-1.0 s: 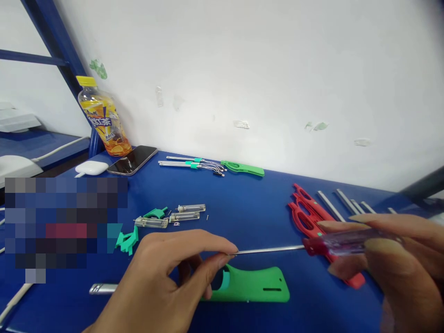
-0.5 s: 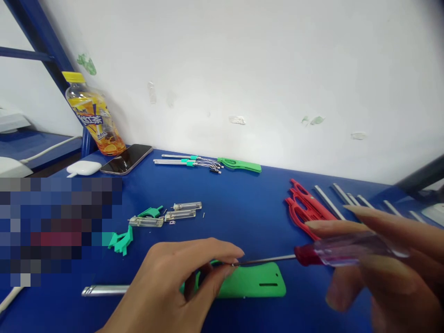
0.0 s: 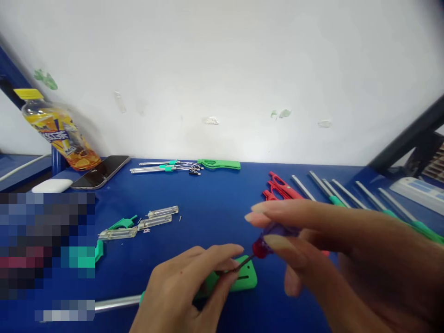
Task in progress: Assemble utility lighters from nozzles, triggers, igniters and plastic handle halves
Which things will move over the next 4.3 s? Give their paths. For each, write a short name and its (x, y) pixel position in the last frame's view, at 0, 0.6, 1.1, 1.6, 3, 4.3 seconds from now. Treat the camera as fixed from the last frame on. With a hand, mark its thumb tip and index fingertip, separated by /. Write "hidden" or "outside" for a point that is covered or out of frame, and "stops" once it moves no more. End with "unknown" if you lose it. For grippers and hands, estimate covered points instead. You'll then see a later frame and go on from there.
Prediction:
screwdriver with translucent red-purple handle: (262, 246) (278, 240) (288, 242) (282, 245) (263, 245) (234, 247)
green utility lighter with metal nozzle: (189, 287) (184, 285) (183, 278) (183, 278) hidden (167, 294)
tiny metal screw: (224, 265) (251, 264) (256, 270) hidden hidden hidden
right hand: (271, 223)/(255, 220) (283, 222)/(264, 222) (258, 215)/(249, 206) (285, 223)/(267, 221) (247, 239)/(247, 229) (232, 233)/(221, 215)

